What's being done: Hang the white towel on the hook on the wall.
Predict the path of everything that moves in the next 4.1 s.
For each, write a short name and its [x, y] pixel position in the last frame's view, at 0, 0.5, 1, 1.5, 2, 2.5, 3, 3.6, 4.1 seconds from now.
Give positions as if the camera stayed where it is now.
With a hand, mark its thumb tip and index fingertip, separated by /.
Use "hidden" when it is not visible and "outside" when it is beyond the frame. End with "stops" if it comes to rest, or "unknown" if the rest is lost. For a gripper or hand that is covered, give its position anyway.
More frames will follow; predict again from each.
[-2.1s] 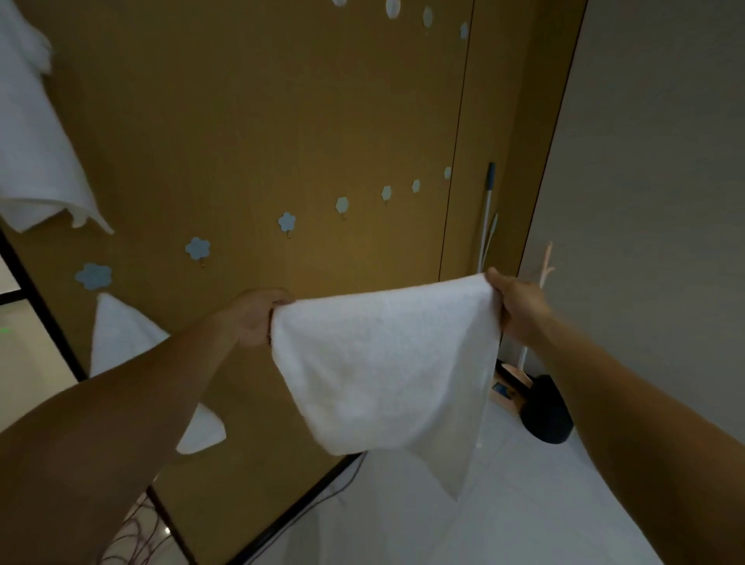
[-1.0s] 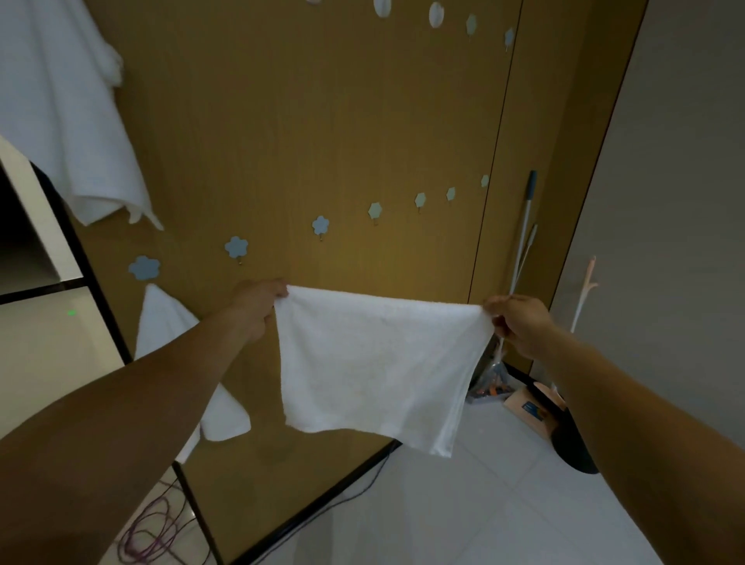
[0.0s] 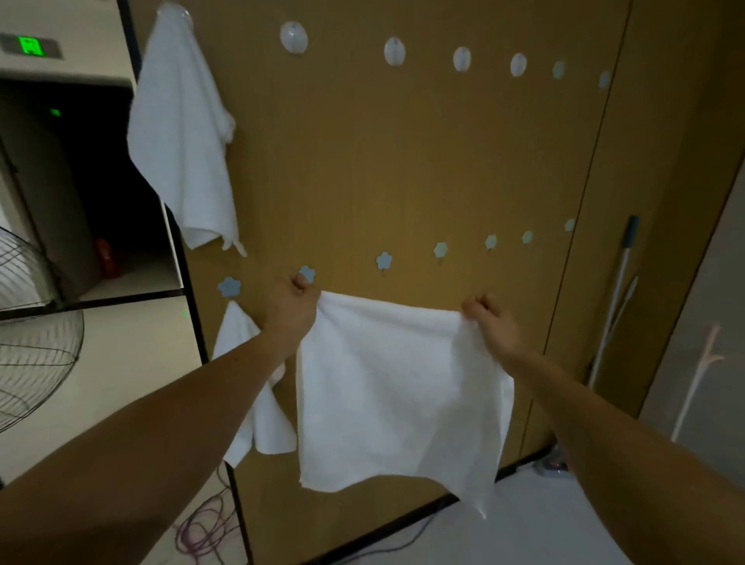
white towel: [402, 394] [334, 297] [309, 184] [305, 149] [307, 147] [309, 146] [307, 161] [303, 141] [308, 152]
left hand: [308, 283]/[308, 290] [330, 220]/[315, 229] [279, 74]/[278, 97] [266, 5]/[256, 8] [285, 38]/[280, 12] [299, 61]/[286, 60] [288, 56]/[288, 62] [292, 144]/[292, 144] [346, 280]/[338, 277]
right hand: [464, 303]/[465, 307] [380, 205]/[386, 216] [331, 91]/[339, 106] [315, 19]/[319, 28] [311, 28]/[310, 8] [304, 51]/[299, 53] [304, 66]/[306, 71] [312, 149]/[316, 157] [365, 272]/[381, 268]

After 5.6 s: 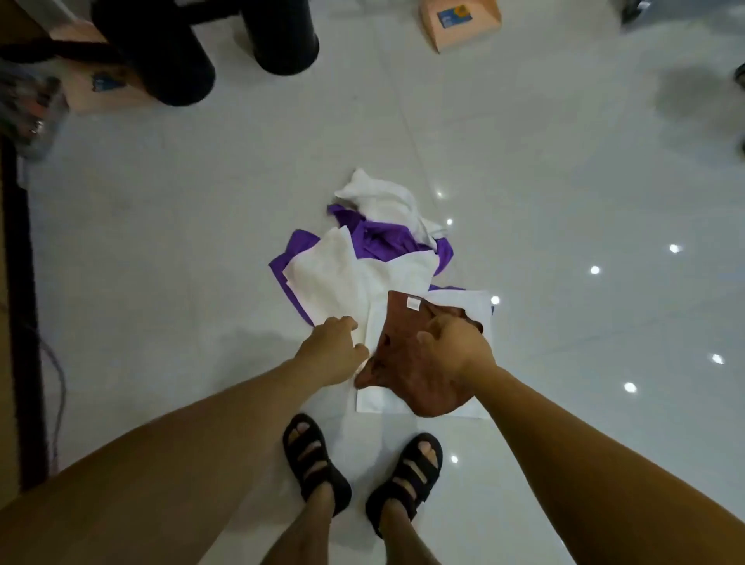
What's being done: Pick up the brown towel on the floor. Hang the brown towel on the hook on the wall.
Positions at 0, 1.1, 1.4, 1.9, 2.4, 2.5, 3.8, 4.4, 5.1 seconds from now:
brown towel: [410, 355] [381, 246] outside hidden hidden hidden hidden hidden hidden
left hand: [364, 344]/[353, 321] [396, 291]/[379, 235] unknown
right hand: [420, 332]/[424, 333] [442, 184]/[468, 197] unknown

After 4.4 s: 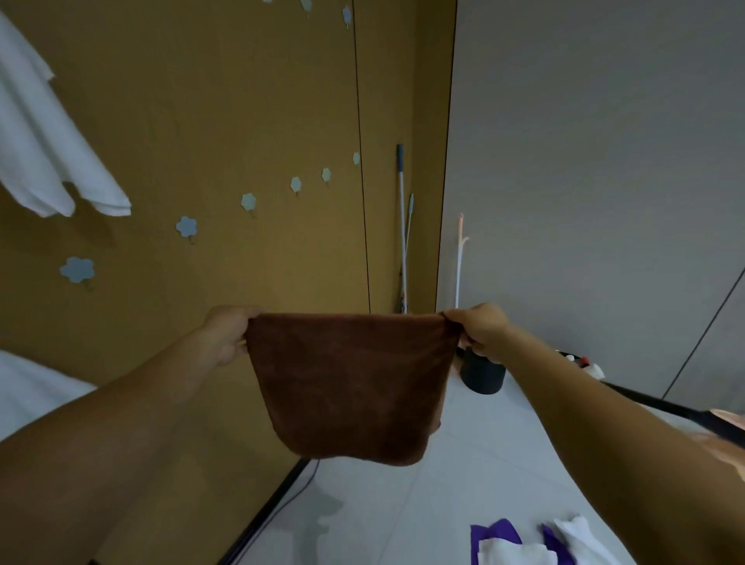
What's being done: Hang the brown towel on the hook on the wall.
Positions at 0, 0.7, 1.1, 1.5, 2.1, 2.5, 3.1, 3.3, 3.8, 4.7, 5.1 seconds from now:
brown towel: [352, 384] [353, 367] [336, 363] [335, 365] [281, 366] [219, 407] [151, 358] [129, 349] [142, 389] [140, 394] [158, 398]
left hand: [263, 314]/[268, 315] [246, 309]/[250, 297] [238, 315]/[240, 302] [238, 324]/[234, 310] [149, 321]/[144, 327] [96, 322]/[97, 331] [47, 280]/[47, 293] [36, 274]/[28, 287] [87, 305]/[81, 321] [95, 299]/[97, 298] [98, 308]/[107, 317]
right hand: [445, 311]/[458, 326] [433, 291]/[432, 296] [432, 283]/[431, 285] [409, 305]/[421, 288] [348, 271]/[350, 266] [206, 297]/[212, 301] [121, 263]/[133, 267] [106, 258]/[116, 260] [102, 296]/[120, 293] [104, 308]/[100, 300] [109, 318]/[110, 327]

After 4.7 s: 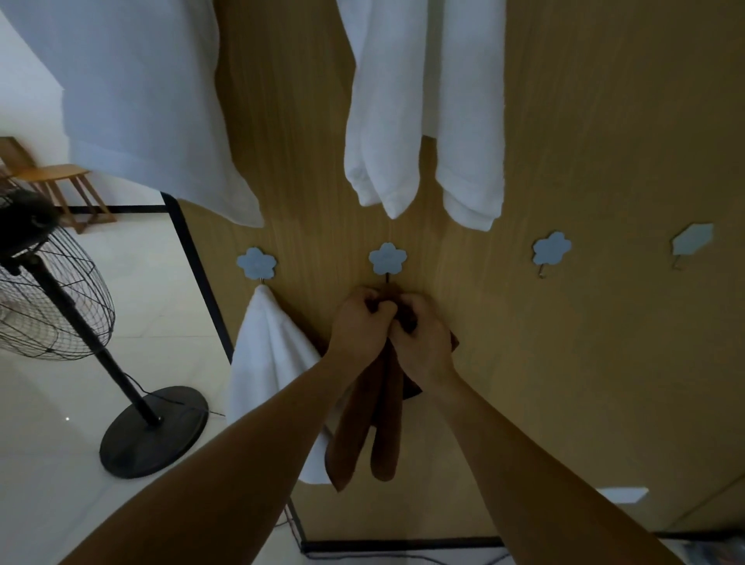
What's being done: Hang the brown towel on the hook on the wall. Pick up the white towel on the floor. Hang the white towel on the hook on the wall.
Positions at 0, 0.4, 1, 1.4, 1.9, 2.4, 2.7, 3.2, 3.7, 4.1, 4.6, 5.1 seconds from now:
brown towel: [375, 402] [386, 422] [396, 374] [391, 397] stops
left hand: [385, 300]/[388, 299] [381, 315]/[385, 327] [386, 430]/[368, 410] [408, 527]/[393, 449] unknown
right hand: [388, 315]/[391, 299] [385, 332]/[384, 333] [404, 413]/[440, 378] [454, 535]/[510, 495] unknown

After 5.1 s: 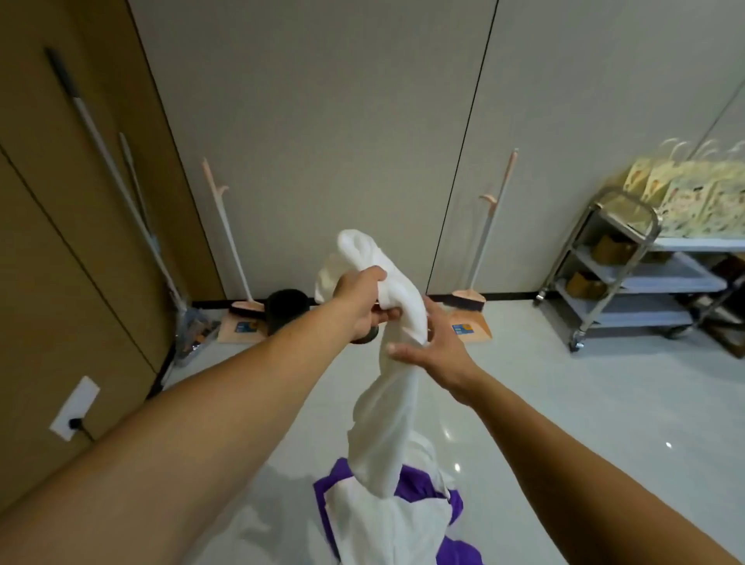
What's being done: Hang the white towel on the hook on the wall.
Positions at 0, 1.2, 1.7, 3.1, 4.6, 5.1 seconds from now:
white towel: [387, 373] [315, 409] [215, 541] outside outside outside
left hand: [386, 277]/[380, 277] [260, 321]/[242, 276] outside outside unknown
right hand: [385, 349]/[408, 300] [298, 319]/[302, 295] [237, 293]/[255, 310] [142, 317]/[149, 336] outside unknown

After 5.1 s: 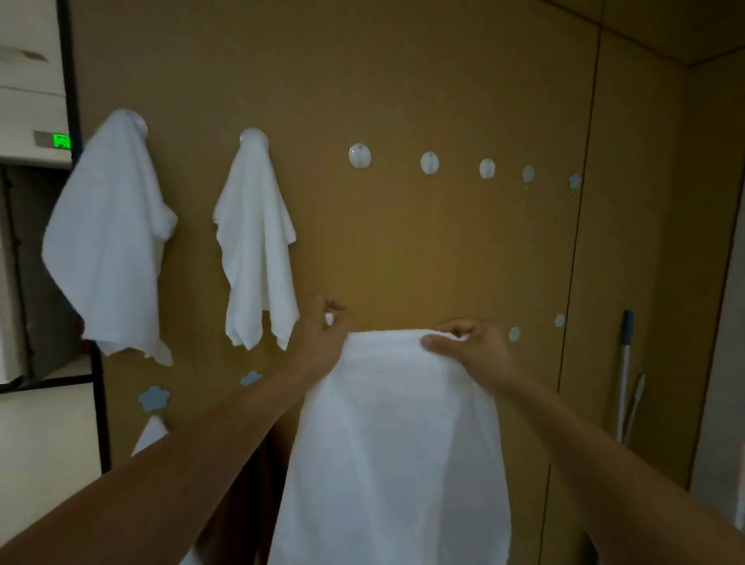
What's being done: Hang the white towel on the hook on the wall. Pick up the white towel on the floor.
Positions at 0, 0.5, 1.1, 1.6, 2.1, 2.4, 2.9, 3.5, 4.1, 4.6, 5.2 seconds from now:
white towel: [396, 454] [371, 326] [363, 235] [361, 239] [364, 241] [358, 248] [365, 263] [371, 247] [371, 247] hidden hidden
left hand: [348, 308]/[346, 307] [358, 235]/[351, 253] [347, 132]/[337, 134] [353, 160]/[342, 141] [362, 171]/[353, 175] [365, 172]/[365, 179] [367, 216]/[360, 221] unknown
right hand: [422, 340]/[430, 339] [394, 238]/[404, 248] [380, 136]/[382, 141] [374, 156]/[382, 146] [362, 176]/[360, 174] [362, 178]/[357, 182] [373, 214]/[372, 227] [403, 344]/[414, 341] outside outside unknown

